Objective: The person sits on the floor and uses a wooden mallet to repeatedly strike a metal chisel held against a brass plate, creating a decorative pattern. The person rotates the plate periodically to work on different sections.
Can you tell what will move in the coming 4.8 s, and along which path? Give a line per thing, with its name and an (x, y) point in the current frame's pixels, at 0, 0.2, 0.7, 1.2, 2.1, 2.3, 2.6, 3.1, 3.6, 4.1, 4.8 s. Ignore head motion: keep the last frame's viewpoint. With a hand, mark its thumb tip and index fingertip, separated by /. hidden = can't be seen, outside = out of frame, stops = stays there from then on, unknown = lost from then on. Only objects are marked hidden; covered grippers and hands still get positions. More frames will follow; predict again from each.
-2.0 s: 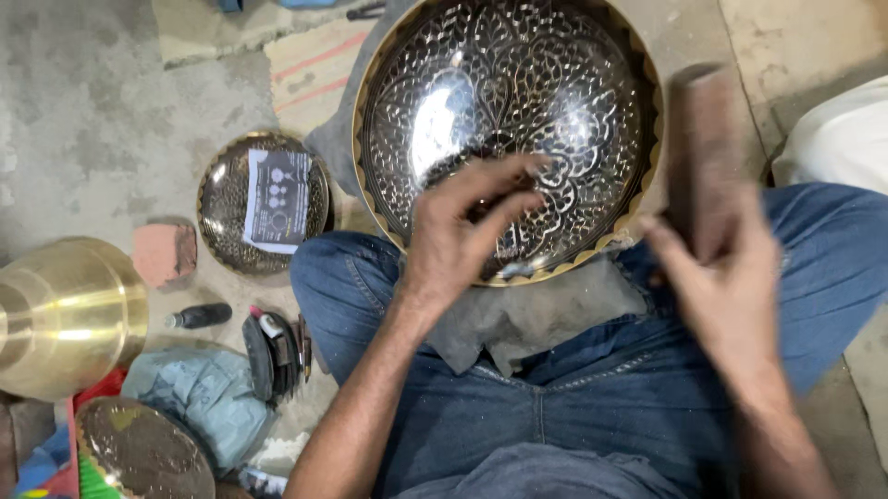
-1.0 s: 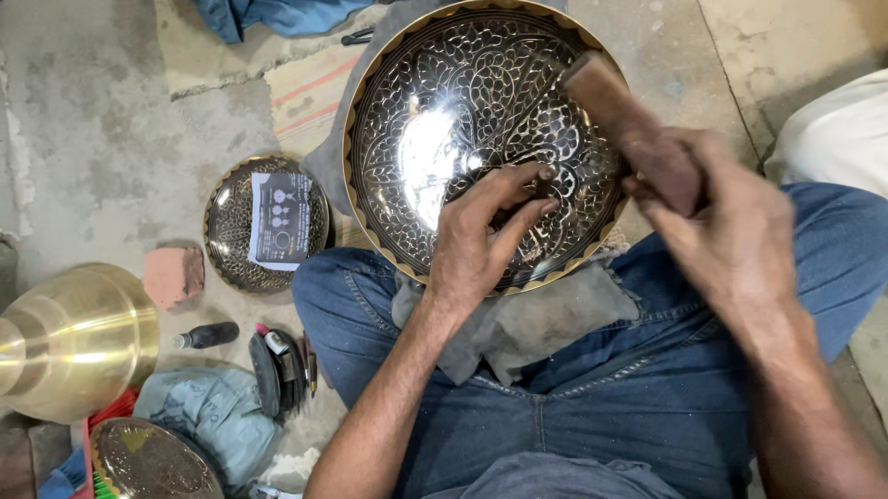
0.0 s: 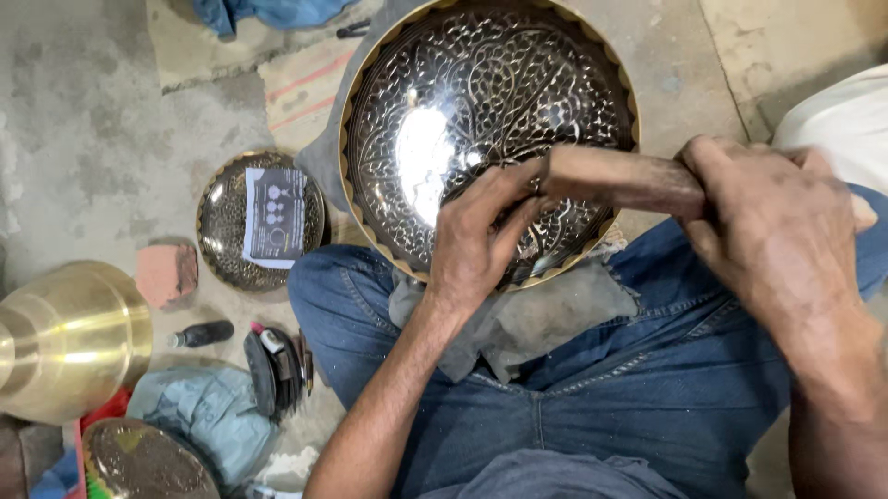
wooden mallet: (652, 184) (649, 187) (656, 173) (642, 192) (656, 172) (662, 163) (640, 191) (669, 160) (641, 175) (638, 184) (667, 166)
small metal chisel: (540, 183) (538, 183) (549, 177) (538, 185) (544, 171) (544, 170) (530, 179) (546, 170) (545, 170) (540, 174) (554, 172)
right hand: (690, 211)/(703, 184) (691, 215)/(702, 178) (688, 203)/(706, 188) (689, 209)/(701, 196) (686, 197)/(704, 155) (687, 203)/(701, 175) (693, 211)/(705, 188) (681, 215)/(709, 177) (669, 225)/(689, 185) (682, 218)/(697, 183) (663, 228)/(703, 184)

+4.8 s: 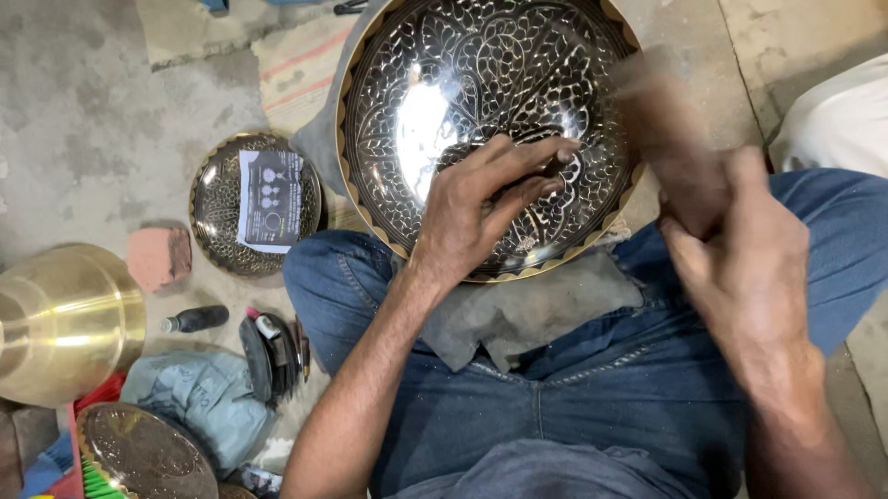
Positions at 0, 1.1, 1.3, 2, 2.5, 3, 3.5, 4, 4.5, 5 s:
wooden mallet: (677, 152) (645, 182) (637, 182) (640, 167) (685, 138) (640, 172) (665, 159) (635, 170) (647, 177) (722, 141)
small metal chisel: (559, 158) hidden hidden (544, 158) (553, 150) (544, 162) (560, 154) (548, 161) (559, 162) (449, 145)
left hand: (542, 192)/(555, 150) (549, 191)/(564, 150) (547, 191)/(556, 154) (542, 183)/(546, 141) (547, 183)/(554, 133) (548, 184)/(553, 134) (549, 188)/(561, 137) (550, 188)/(565, 145) (542, 188)/(559, 142) (473, 160)/(462, 126)
right hand: (670, 217)/(714, 172) (683, 221)/(696, 179) (687, 222)/(697, 180) (693, 214)/(705, 170) (680, 207)/(714, 171) (690, 212)/(702, 180) (685, 185)/(717, 165) (684, 223)/(693, 185) (666, 209)/(694, 182) (668, 189)/(722, 166)

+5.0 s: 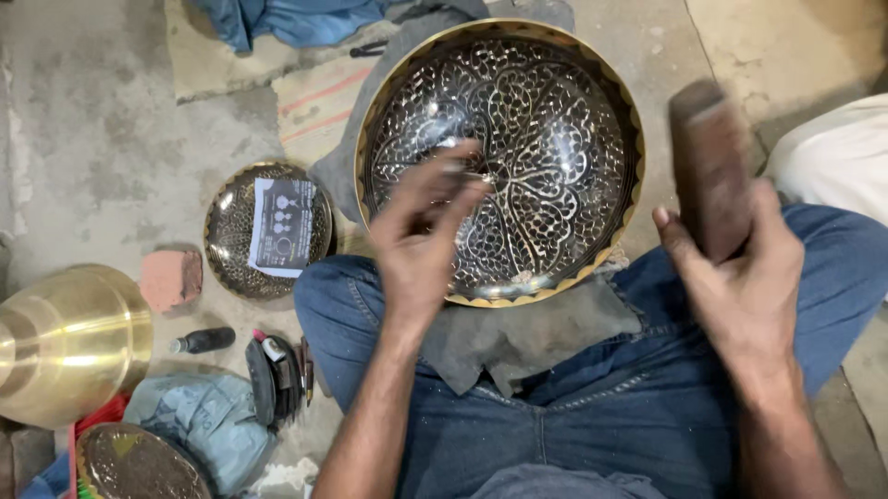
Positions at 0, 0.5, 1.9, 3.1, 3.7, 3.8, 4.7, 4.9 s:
large engraved brass plate: (499, 162) (503, 160) (512, 155) (476, 174) (477, 201) (479, 203) (504, 129) (527, 146)
wooden mallet: (712, 177) (678, 164) (683, 180) (667, 63) (628, 209) (618, 205) (697, 166) (724, 182)
small metal chisel: (455, 177) (425, 250) (489, 230) (371, 304) (493, 214) (456, 230) (274, 202) (279, 247)
left hand: (478, 192)/(467, 160) (448, 258)/(419, 225) (501, 244)/(486, 211) (385, 278)/(372, 263) (512, 229)/(504, 203) (470, 234)/(461, 205) (302, 202)/(269, 191) (309, 230)/(265, 220)
right hand: (663, 221)/(714, 201) (623, 203)/(655, 175) (625, 219)/(645, 203) (598, 112)/(635, 54) (596, 252)/(631, 184) (599, 249)/(620, 188) (628, 187)/(665, 179) (642, 190)/(666, 191)

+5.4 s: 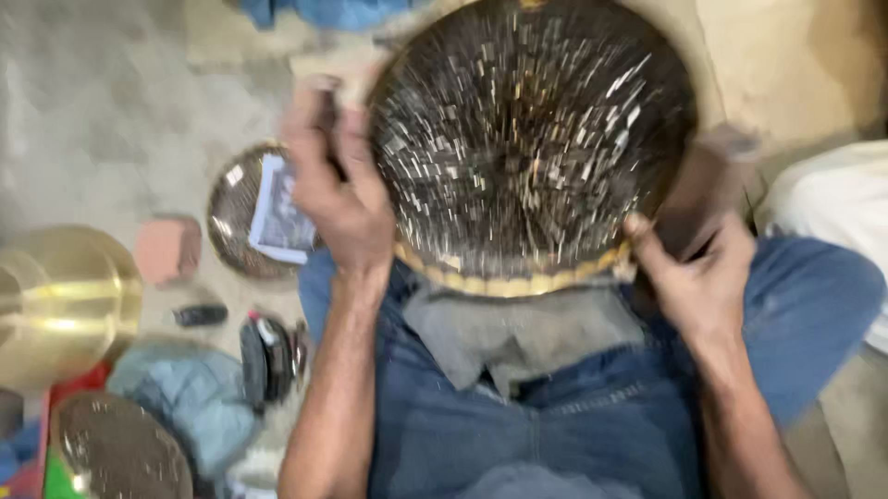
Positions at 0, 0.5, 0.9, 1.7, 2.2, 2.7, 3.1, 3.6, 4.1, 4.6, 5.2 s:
large engraved brass plate: (531, 141) (515, 162) stops
wooden mallet: (697, 205) (675, 219) (665, 233) (639, 254) (650, 240) (645, 249) (641, 248) (662, 226) (637, 251) (637, 216) (658, 191)
small metal chisel: (329, 118) (438, 177) (541, 234) (549, 238) (552, 237) (549, 241) (549, 240) (555, 236) (546, 243) (537, 234) (547, 231)
left hand: (350, 135)/(330, 114) (467, 179)/(465, 156) (551, 258)/(542, 222) (556, 263)/(546, 224) (558, 264)/(550, 223) (558, 265)/(551, 223) (555, 264)/(549, 223) (555, 266)/(550, 227) (554, 263)/(547, 225) stops
right hand: (632, 231)/(656, 235) (624, 238)/(651, 212) (638, 268)/(681, 229) (670, 305)/(675, 251) (679, 286)/(698, 245) (686, 287)/(698, 242) (684, 285)/(699, 249) (676, 291)/(699, 250) (683, 289)/(698, 264) (701, 251)/(699, 216) (695, 265)/(698, 213)

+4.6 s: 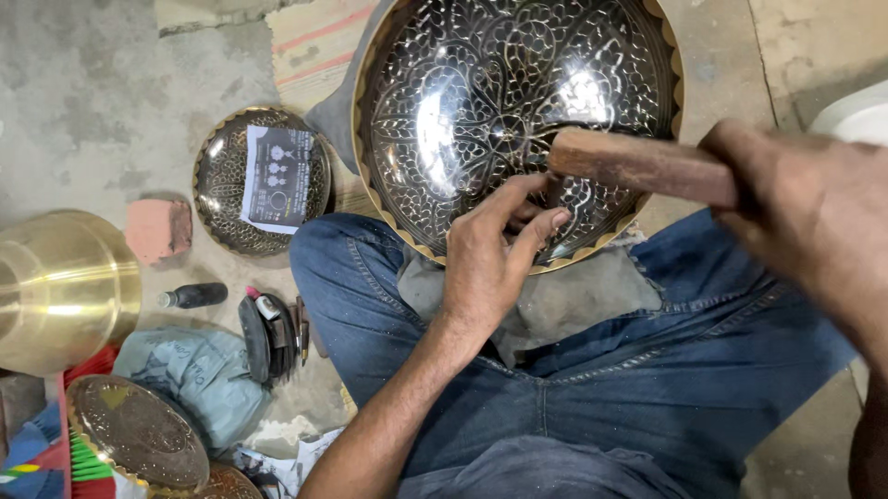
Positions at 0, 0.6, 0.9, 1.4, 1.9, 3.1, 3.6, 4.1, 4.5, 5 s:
wooden mallet: (652, 168) (675, 138) (653, 184) (671, 167) (680, 172) (698, 178) (639, 220) (691, 161) (657, 208) (690, 170)
small metal chisel: (542, 194) (553, 190) (545, 198) (557, 190) (489, 193) (536, 196) (553, 199) stops
left hand: (563, 219)/(548, 185) (562, 218)/(548, 179) (561, 220)/(546, 181) (560, 222)/(548, 181) (512, 208)/(499, 170) (549, 217)/(539, 183) (559, 230)/(553, 186) stops
right hand: (723, 203)/(722, 164) (715, 219)/(721, 161) (717, 224)/(721, 184) (699, 226)/(716, 182) (648, 232)/(702, 202) (666, 237)/(718, 218) (663, 282)/(673, 213) (701, 225)/(744, 202) (708, 253)/(724, 209) (688, 242)/(718, 203)

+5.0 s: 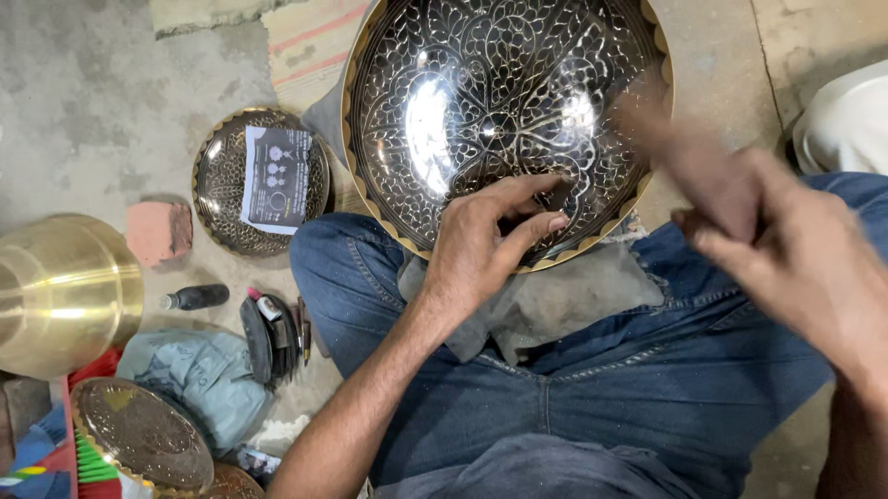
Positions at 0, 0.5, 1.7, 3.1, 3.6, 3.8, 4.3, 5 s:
wooden mallet: (691, 164) (669, 190) (659, 221) (645, 232) (644, 167) (676, 100) (748, 88) (664, 155)
small metal chisel: (555, 195) (555, 197) (554, 204) (546, 212) (510, 170) (510, 174) (509, 180) (571, 182)
left hand: (559, 225)/(553, 182) (558, 227)/(552, 185) (558, 226)/(553, 187) (552, 236)/(549, 194) (527, 198)/(515, 158) (529, 199)/(515, 158) (520, 201)/(506, 161) (580, 212)/(571, 168)
right hand: (690, 236)/(719, 197) (700, 261)/(719, 216) (697, 270)/(718, 220) (685, 278)/(704, 220) (610, 217)/(656, 189) (632, 161)/(672, 130) (658, 146)/(697, 113) (679, 222)/(710, 156)

